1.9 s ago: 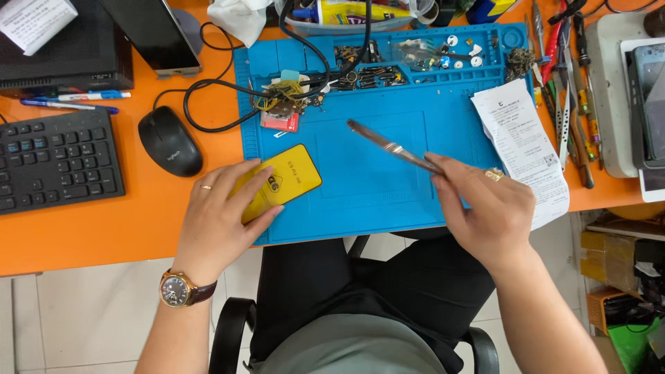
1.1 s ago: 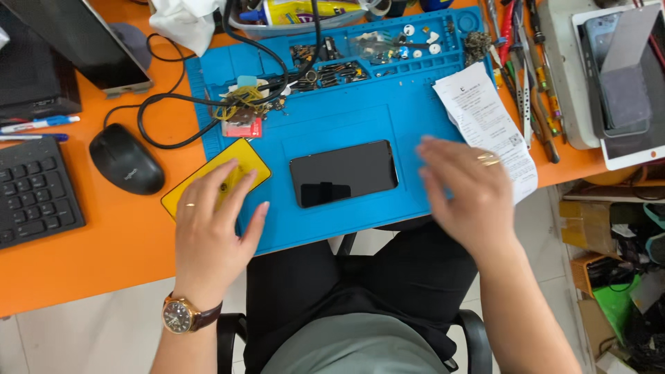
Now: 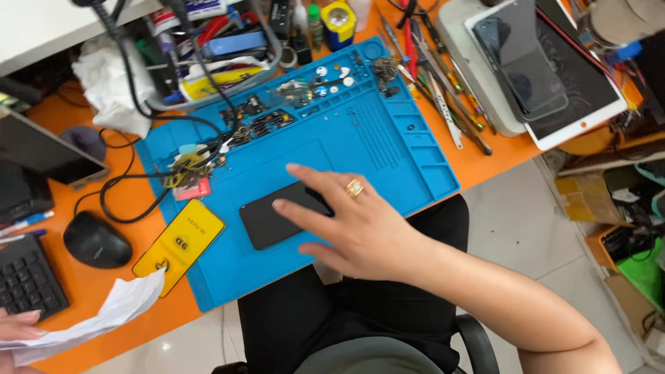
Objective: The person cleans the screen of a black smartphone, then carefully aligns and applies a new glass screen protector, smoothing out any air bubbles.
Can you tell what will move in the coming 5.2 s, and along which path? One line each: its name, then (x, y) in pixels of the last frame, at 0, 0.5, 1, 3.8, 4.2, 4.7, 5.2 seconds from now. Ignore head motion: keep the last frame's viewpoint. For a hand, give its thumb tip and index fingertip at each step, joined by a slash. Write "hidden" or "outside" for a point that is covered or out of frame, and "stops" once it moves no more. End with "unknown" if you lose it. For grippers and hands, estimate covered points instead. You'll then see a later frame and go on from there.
white paper receipt: (88, 322) (176, 265) stops
small white tissue wipe: hidden hidden hidden hidden (340, 84) (315, 211) (304, 194)
large crumpled white tissue: (112, 83) (112, 83) (114, 90) hidden (126, 97) stops
left hand: (65, 360)/(58, 323) (156, 198)/(136, 169) (93, 79)/(96, 87) (278, 245)/(271, 221) (298, 250)/(287, 210) (309, 243)/(287, 199) (288, 256)/(251, 212)
right hand: (300, 254)/(280, 214) (282, 236)/(264, 205) (366, 210)/(364, 190) (329, 6)/(327, 10) (344, 83)/(348, 66) (325, 214)/(313, 215) (310, 198)/(300, 195)

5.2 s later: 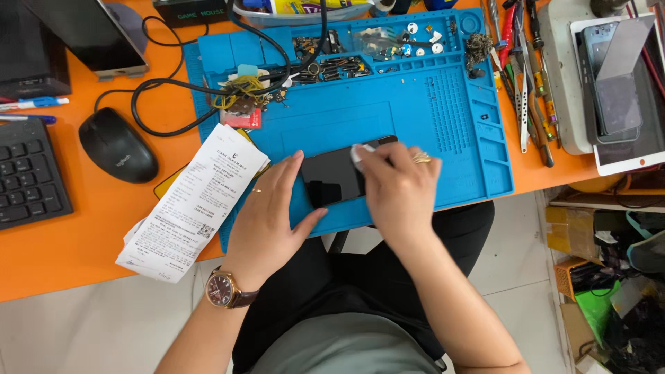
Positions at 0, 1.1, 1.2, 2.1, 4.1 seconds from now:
black-rimmed glass screen protector: (169, 187) (169, 187) (169, 187) (201, 167) hidden
yellow 9D backing sheet: (169, 187) (169, 187) (169, 187) (201, 167) hidden
white paper receipt: (193, 204) (193, 204) (193, 204) (218, 194) (188, 203)
small white tissue wipe: (359, 155) (389, 137) (359, 147) (375, 142) (332, 172)
left hand: (326, 216)/(302, 160) (287, 214)/(270, 186) (257, 201)/(246, 184) (197, 187)/(190, 170) unknown
right hand: (365, 160)/(355, 154) (388, 144)/(387, 142) (363, 150)/(356, 147) (373, 141)/(369, 143) (341, 173)/(335, 178)

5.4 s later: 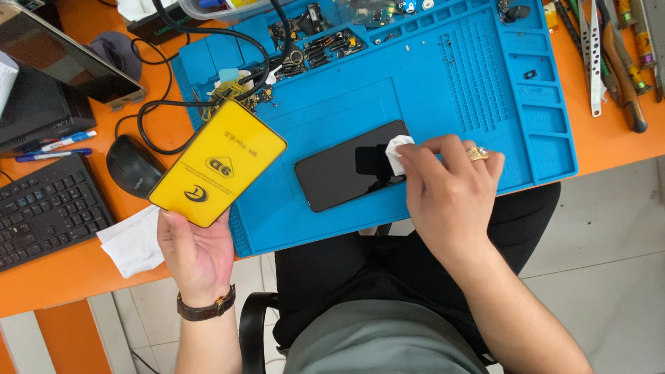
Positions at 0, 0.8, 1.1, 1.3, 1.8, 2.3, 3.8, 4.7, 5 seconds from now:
black-rimmed glass screen protector: (218, 163) (174, 161) (182, 159) (150, 174) (171, 194) (170, 178) (152, 222) (184, 196) (167, 196)
yellow 9D backing sheet: (218, 163) (174, 161) (182, 159) (150, 174) (171, 194) (170, 178) (152, 222) (184, 196) (167, 196)
small white tissue wipe: (399, 153) (395, 163) (390, 121) (405, 151) (298, 160) (318, 162) (325, 151) (304, 178) (420, 147)
left hand: (164, 215)/(171, 184) (115, 242)/(124, 205) (116, 243)/(120, 191) (92, 250)/(87, 196) (83, 253)/(87, 195) (87, 251)/(92, 188) (72, 295)/(69, 220) (107, 273)/(100, 201) (99, 267)/(83, 197)
right hand: (407, 155)/(401, 161) (403, 162)/(400, 170) (399, 121)/(396, 124) (413, 152)/(412, 160) (308, 159)/(305, 165) (322, 160)/(318, 163) (339, 149)/(330, 158) (312, 176)/(309, 183) (432, 146)/(418, 154)

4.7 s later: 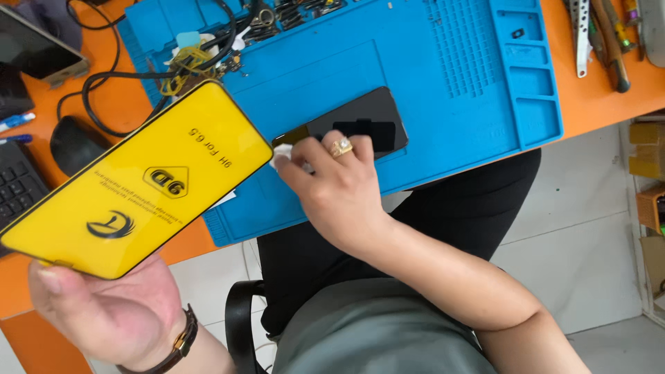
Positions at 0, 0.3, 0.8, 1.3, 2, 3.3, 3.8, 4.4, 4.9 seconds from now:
black-rimmed glass screen protector: (141, 182) (121, 184) (335, 206) (349, 229) (353, 232) (368, 251) (335, 291) (340, 152) (329, 146)
yellow 9D backing sheet: (141, 182) (121, 184) (347, 199) (367, 219) (373, 220) (399, 220) (379, 242) (163, 216) (139, 150)
small white tissue wipe: (283, 157) (406, 117) (494, 64) stops
left hand: (48, 278)/(31, 193) (39, 272)/(9, 190) (251, 241)/(257, 250) (282, 245)/(295, 250) (282, 248)/(301, 252) (316, 231)/(349, 223) (300, 258)/(312, 268) (50, 221)/(60, 225) (282, 199)/(243, 152)
right hand: (291, 155)/(288, 162) (419, 115)/(404, 125) (347, 265)/(357, 170) (366, 269)/(354, 196) (372, 277)/(355, 197) (386, 303)/(366, 203) (361, 337)/(328, 241) (366, 193)/(328, 119) (349, 184)/(318, 118)

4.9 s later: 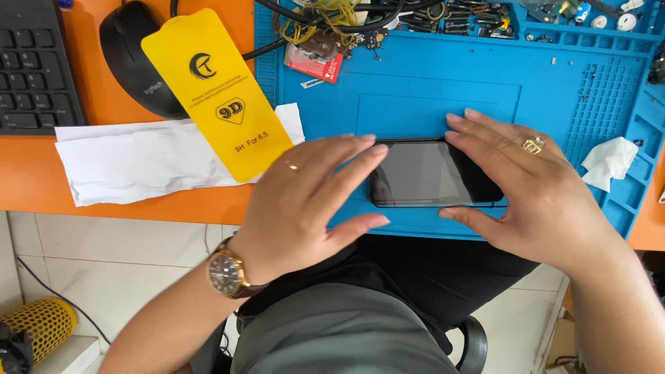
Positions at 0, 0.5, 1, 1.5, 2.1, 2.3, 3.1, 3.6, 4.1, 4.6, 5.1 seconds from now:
left hand: (387, 217)/(378, 155) (393, 207)/(391, 147) (392, 208)/(380, 139) (390, 205)/(382, 140) (388, 202)/(384, 142) (389, 202)/(384, 144) (387, 201)/(383, 150) (388, 201)/(384, 152) (392, 203)/(387, 162) (394, 206)/(382, 174) (389, 201)/(380, 167)
right hand: (442, 220)/(449, 144) (441, 214)/(449, 139) (439, 210)/(447, 140) (441, 217)/(445, 139) (439, 215)/(446, 139) (441, 218)/(449, 140) (483, 216)/(503, 138) (490, 215)/(505, 138) (499, 212)/(514, 138) (503, 203)/(516, 139) (498, 222)/(508, 145)

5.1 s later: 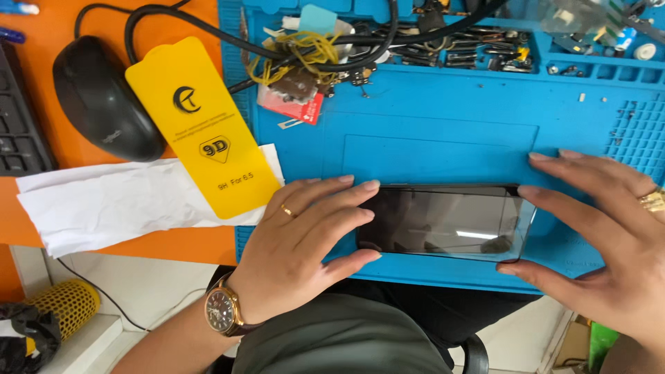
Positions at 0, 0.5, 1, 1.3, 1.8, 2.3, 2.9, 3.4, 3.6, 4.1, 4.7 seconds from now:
left hand: (380, 254)/(369, 221) (374, 256)/(364, 223) (374, 255)/(365, 220) (375, 256)/(366, 221) (381, 256)/(375, 222) (384, 260)/(372, 222) (384, 258)/(367, 230) (380, 255)/(360, 232) (381, 256)/(359, 233) (379, 259)/(373, 194) (370, 262)/(350, 200)
right hand: (506, 276)/(524, 193) (503, 271)/(519, 185) (505, 267)/(516, 182) (505, 268)/(518, 182) (510, 270)/(527, 192) (510, 264)/(537, 185) (519, 260)/(535, 190) (508, 269)/(533, 196) (507, 269)/(532, 194) (508, 265)/(527, 191) (506, 262)/(515, 182)

